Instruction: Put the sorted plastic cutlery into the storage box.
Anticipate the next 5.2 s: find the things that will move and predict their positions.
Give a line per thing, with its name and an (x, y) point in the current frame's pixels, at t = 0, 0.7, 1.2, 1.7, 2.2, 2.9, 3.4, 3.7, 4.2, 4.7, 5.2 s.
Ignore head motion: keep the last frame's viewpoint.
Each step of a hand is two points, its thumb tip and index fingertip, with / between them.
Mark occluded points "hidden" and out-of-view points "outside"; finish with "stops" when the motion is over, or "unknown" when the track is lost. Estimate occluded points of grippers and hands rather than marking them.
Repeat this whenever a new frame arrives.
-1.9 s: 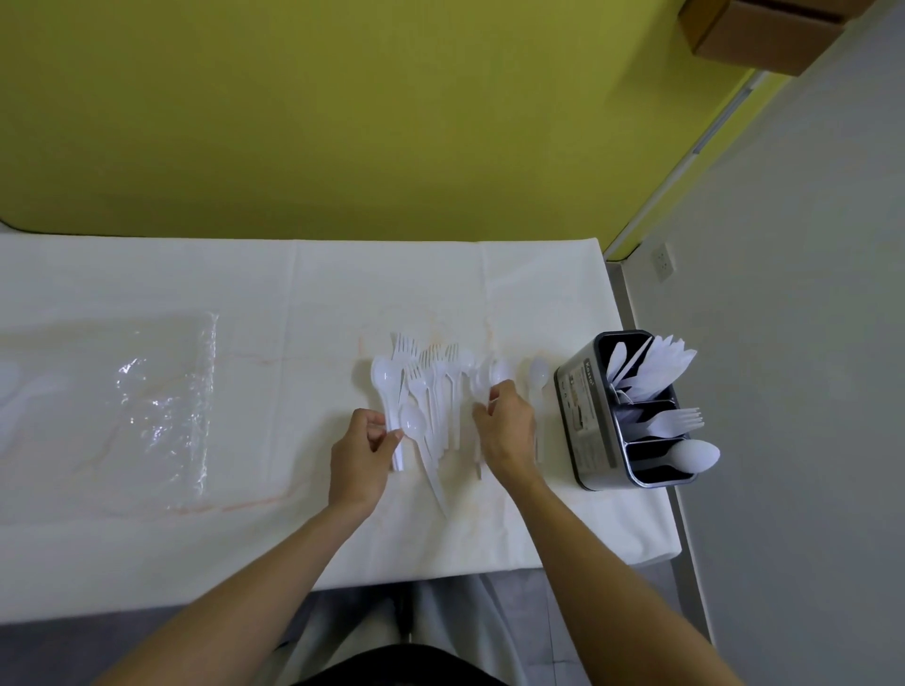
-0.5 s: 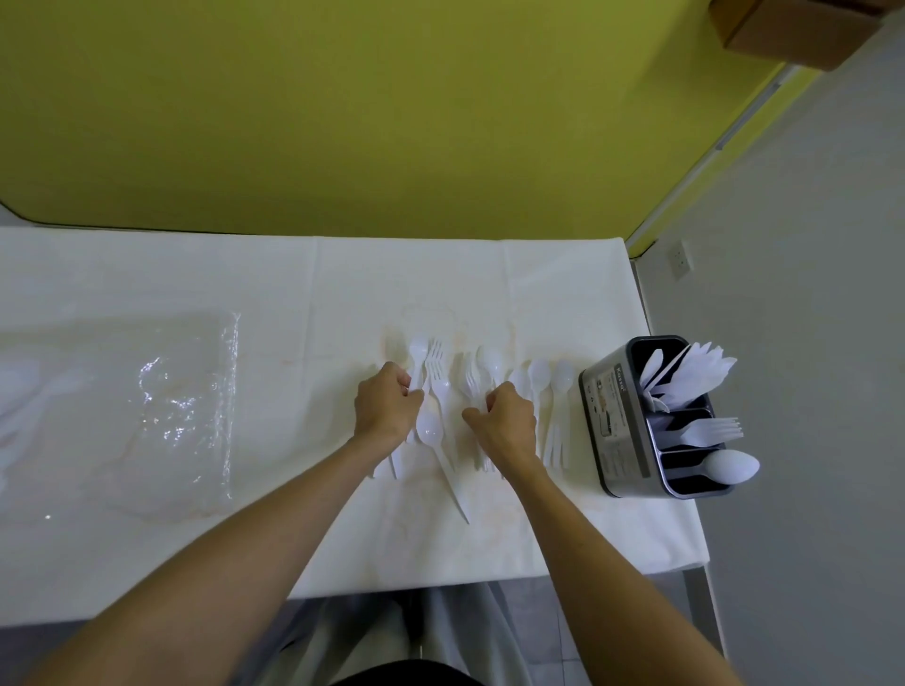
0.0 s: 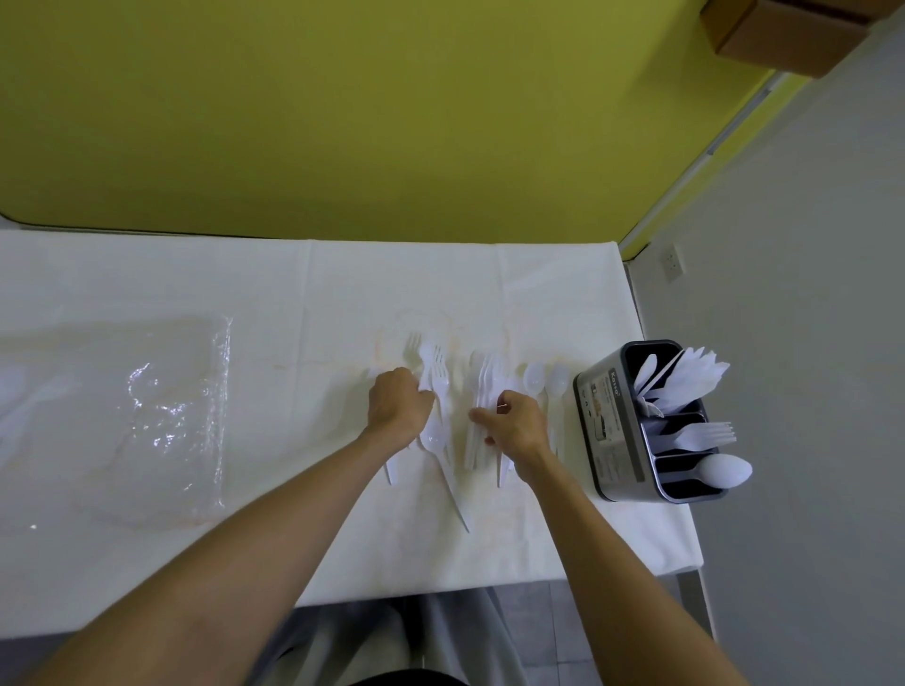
bunch of white plastic forks: (427, 385) (437, 383) (420, 366) (602, 370) (645, 390) (666, 398) (651, 410) (667, 426) (675, 424) stops
bunch of white plastic forks: (482, 400) (482, 394) (496, 385) (780, 444) (725, 427) (695, 429) stops
bunch of white plastic spoons: (533, 399) (533, 399) (533, 399) (533, 399) (533, 399) (533, 399) (533, 399) (533, 399) (533, 399) (533, 399) (498, 397)
left hand: (416, 395)/(407, 402) (439, 398)/(428, 407) (432, 362)/(419, 378) (644, 394)/(621, 398) (687, 411)/(659, 418) (698, 427)/(677, 424) (683, 440)/(693, 445) (678, 453)/(709, 460) (548, 432)/(552, 412) (393, 455)/(365, 449) (397, 449)/(381, 456)
right hand: (476, 414)/(501, 420) (461, 416)/(484, 421) (480, 408)/(487, 404) (753, 434)/(760, 430) (703, 446)/(702, 459) (729, 405)/(740, 412) (742, 433)/(757, 415) (747, 427)/(739, 420) (658, 435)/(650, 422) (514, 422)/(566, 418) (494, 414)/(506, 419)

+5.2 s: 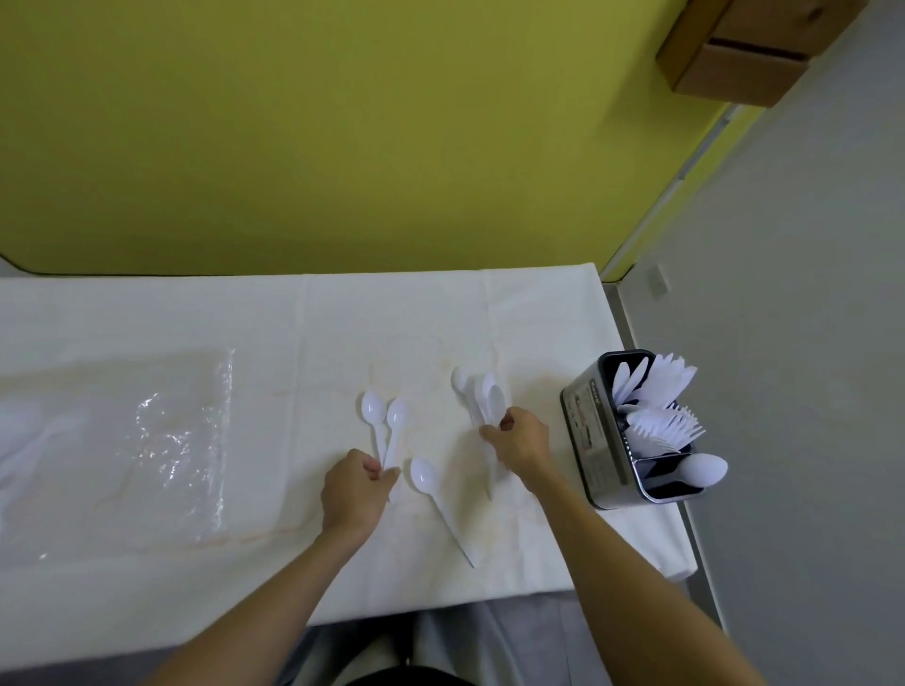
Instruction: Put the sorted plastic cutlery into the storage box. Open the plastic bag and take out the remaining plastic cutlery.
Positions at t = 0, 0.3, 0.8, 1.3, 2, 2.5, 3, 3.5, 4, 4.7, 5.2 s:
clear plastic bag: (93, 458) (93, 458) (93, 458) (93, 458) (93, 458) (93, 458) (93, 458) (93, 458) (93, 458) (65, 470) (257, 473)
bunch of white plastic spoons: (385, 431) (379, 427) (420, 463) (429, 428) (653, 417) (657, 443) (675, 474) stops
bunch of white plastic spoons: (485, 410) (504, 415) (474, 407) (504, 414) (791, 476) (730, 477) (723, 479) (700, 476) stops
white plastic spoon: (441, 509) (441, 509) (453, 511) (434, 443) hidden hidden hidden hidden hidden hidden hidden
bundle of mixed white plastic cutlery: (21, 460) (21, 460) (21, 460) (21, 460) (21, 460) (21, 460) (21, 460) (21, 460) (21, 460) outside (197, 475)
left hand: (392, 466)/(377, 474) (390, 471)/(379, 481) (463, 491)/(427, 500) (444, 453)/(440, 456) (684, 450)/(680, 452) (686, 485)/(662, 478) (644, 494)/(673, 452) (627, 486)/(647, 449) (488, 409)/(503, 384) (268, 470)/(241, 442) (409, 490)/(432, 485)
right hand: (485, 429)/(496, 433) (493, 428)/(500, 428) (461, 421)/(487, 415) (492, 427)/(506, 435) (740, 466)/(736, 463) (693, 469)/(705, 494) (688, 477)/(739, 464) (679, 495)/(718, 449) (558, 413)/(579, 359) (363, 436)/(357, 398) (432, 474)/(426, 483)

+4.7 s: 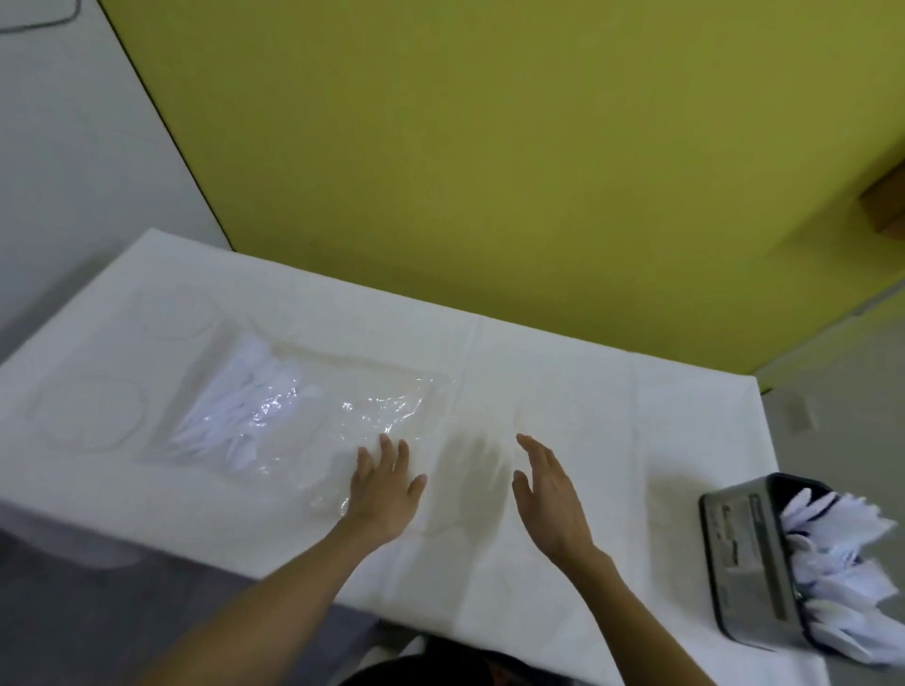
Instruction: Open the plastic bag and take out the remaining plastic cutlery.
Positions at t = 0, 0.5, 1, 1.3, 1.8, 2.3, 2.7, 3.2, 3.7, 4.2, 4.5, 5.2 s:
clear plastic bag: (297, 417) (449, 478) (501, 507) (509, 510) (510, 501) (518, 501) (540, 514) (624, 553) (573, 532) (559, 512) (553, 500) (716, 517)
bundle of mixed white plastic cutlery: (240, 406) (406, 457) (435, 473) (436, 475) (432, 468) (432, 470) (436, 473) (459, 482) (442, 468) (450, 467) (453, 475) (580, 506)
left hand: (420, 472)/(400, 440) (545, 538)/(565, 542) (569, 515)/(571, 519) (584, 532)/(583, 523) (569, 514)/(573, 519) (576, 477)/(583, 513) (585, 491)/(565, 521) (595, 476)/(581, 506) (553, 491)/(547, 463) (414, 443)/(392, 439) (400, 437)/(399, 449) (543, 402)/(546, 423)
right hand: (519, 472)/(519, 436) (566, 531)/(561, 538) (580, 502)/(571, 515) (582, 498)/(574, 506) (585, 509)/(576, 511) (590, 489)/(578, 519) (613, 511)/(612, 520) (636, 486)/(661, 487) (645, 536)/(623, 573) (671, 504)/(618, 494) (625, 491)/(583, 491) (588, 520)/(558, 501)

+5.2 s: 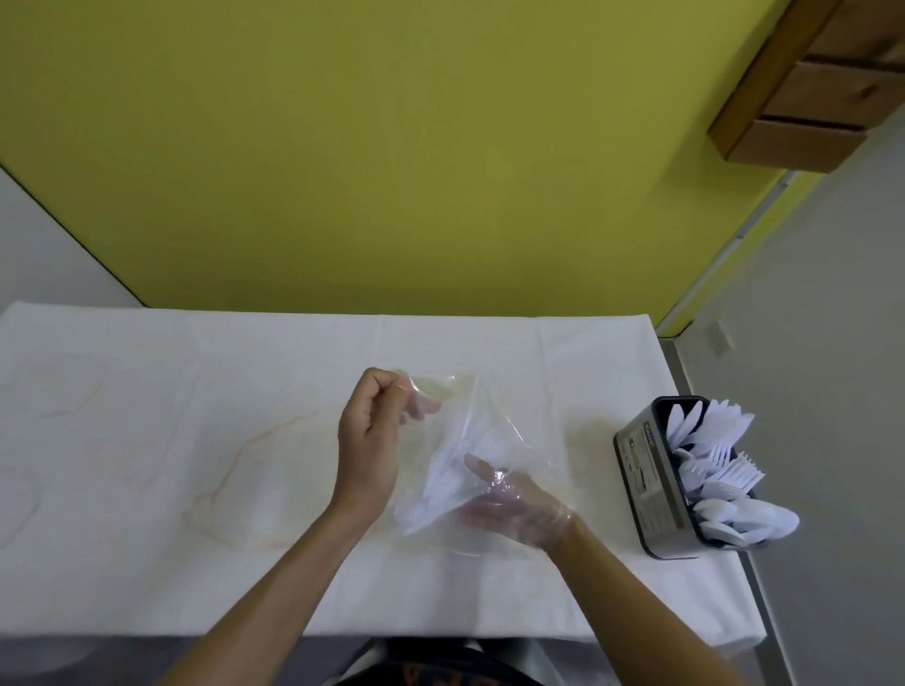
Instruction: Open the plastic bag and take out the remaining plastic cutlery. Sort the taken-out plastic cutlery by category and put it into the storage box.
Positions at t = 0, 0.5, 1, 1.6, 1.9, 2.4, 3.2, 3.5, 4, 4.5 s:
clear plastic bag: (467, 453) (460, 440) (401, 443) (383, 470) (385, 473) (363, 465) (336, 462) (337, 463) (339, 463) (307, 455)
bundle of mixed white plastic cutlery: (452, 474) (463, 475) (484, 488) (480, 491) (499, 488) (531, 476) (527, 463) (527, 463) (527, 468) (526, 461)
left hand: (403, 385)/(410, 404) (398, 378)/(407, 397) (295, 371)/(306, 382) (426, 485)/(396, 452) (423, 492)/(402, 457) (396, 481)/(370, 449) (370, 478)/(350, 447) (371, 480)/(351, 448) (394, 489)/(356, 452) (445, 504)/(435, 459)
right hand: (472, 485)/(458, 475) (448, 447)/(445, 449) (553, 440)/(520, 451) (466, 461)/(555, 427) (504, 465)/(553, 413) (503, 458)/(555, 399) (426, 485)/(421, 445) (423, 511)/(406, 473) (493, 499)/(480, 486) (497, 499)/(494, 465)

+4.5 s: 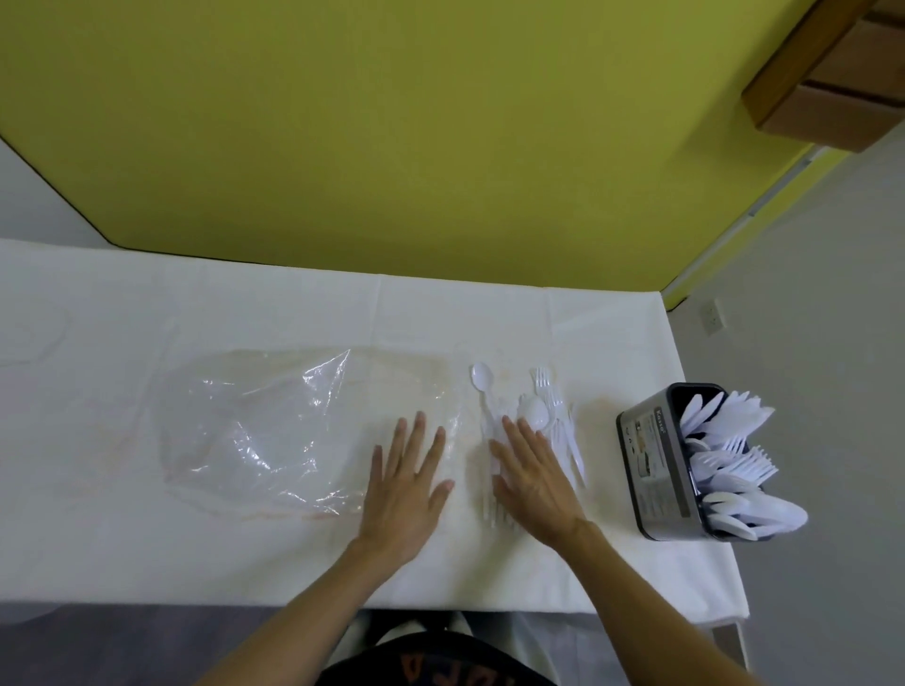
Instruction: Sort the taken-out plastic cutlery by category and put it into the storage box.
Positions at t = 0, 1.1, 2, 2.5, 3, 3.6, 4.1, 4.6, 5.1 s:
clear plastic bag: (304, 431) (239, 437) stops
bundle of mixed white plastic cutlery: (532, 441) (517, 455) (517, 455) (517, 455) (517, 455) (517, 455) (509, 450) (495, 445) (493, 445)
white plastic fork: (550, 400) (550, 400) (550, 400) (550, 400) (557, 417) (561, 415) (588, 444) (603, 438) (603, 438)
left hand: (445, 481)/(436, 434) (488, 493)/(492, 461) (505, 518)/(520, 479) (505, 517)/(520, 478) (509, 526)/(521, 481) (508, 529)/(516, 481) (520, 526)/(545, 489) (492, 537)/(507, 485) (491, 515)/(495, 489)
right hand: (498, 477)/(495, 441) (591, 461)/(590, 454) (587, 449)/(587, 448) (586, 491)/(572, 474) (565, 469)/(577, 470) (561, 447)/(568, 443) (579, 477)/(585, 466) (533, 474)/(547, 486) (531, 442)/(554, 449)

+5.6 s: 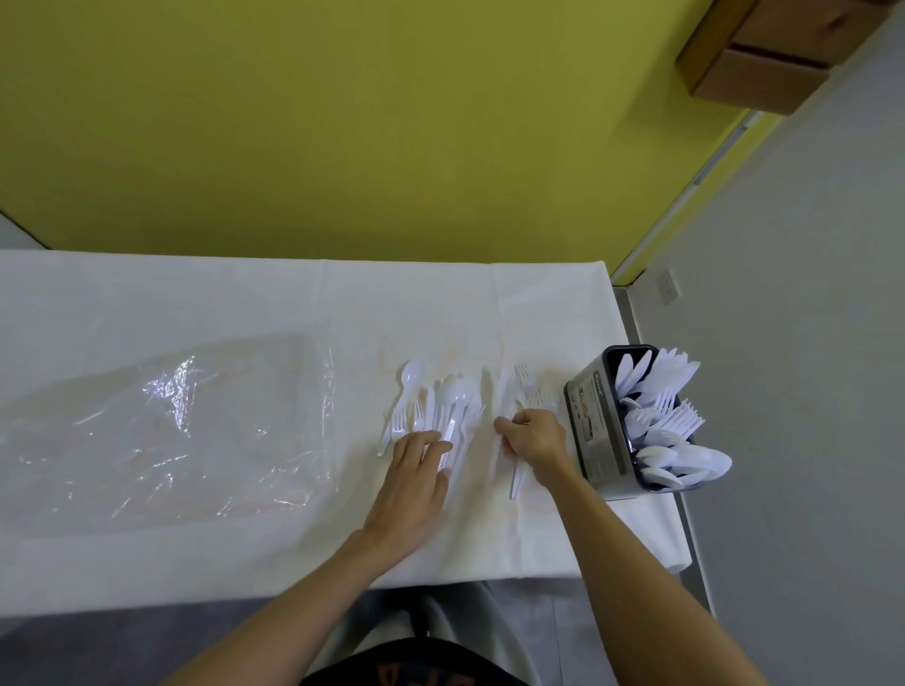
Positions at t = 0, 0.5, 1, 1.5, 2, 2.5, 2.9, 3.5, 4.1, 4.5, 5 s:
bunch of white plastic knives: (448, 431) (444, 395) (419, 400) (417, 415) (421, 412) (424, 427) (416, 407) (397, 408) (433, 415) (396, 406) (406, 407)
white plastic knife: hidden hidden hidden (456, 396) (468, 398) (473, 396) (444, 400) (397, 402) hidden hidden hidden
white plastic spoon: hidden hidden hidden hidden hidden hidden hidden (446, 411) (454, 414) (458, 415) (480, 416)
left hand: (443, 467)/(450, 446) (434, 429)/(444, 436) (412, 423)/(425, 432) (410, 445)/(425, 430) (413, 436)/(422, 433) (432, 450)/(431, 436) (431, 428)/(425, 428) (405, 431)/(412, 426) (437, 444)/(441, 438) (403, 440)/(408, 432) (413, 442)/(418, 429)
right hand: (501, 426)/(507, 439) (483, 395)/(485, 410) (508, 415)/(518, 418) (508, 430)/(508, 439) (482, 437)/(486, 452) (472, 410)/(484, 427) (463, 442)/(465, 449) (465, 445)/(465, 464) (454, 421)/(453, 434) (455, 435)/(461, 457) (479, 434)/(492, 442)

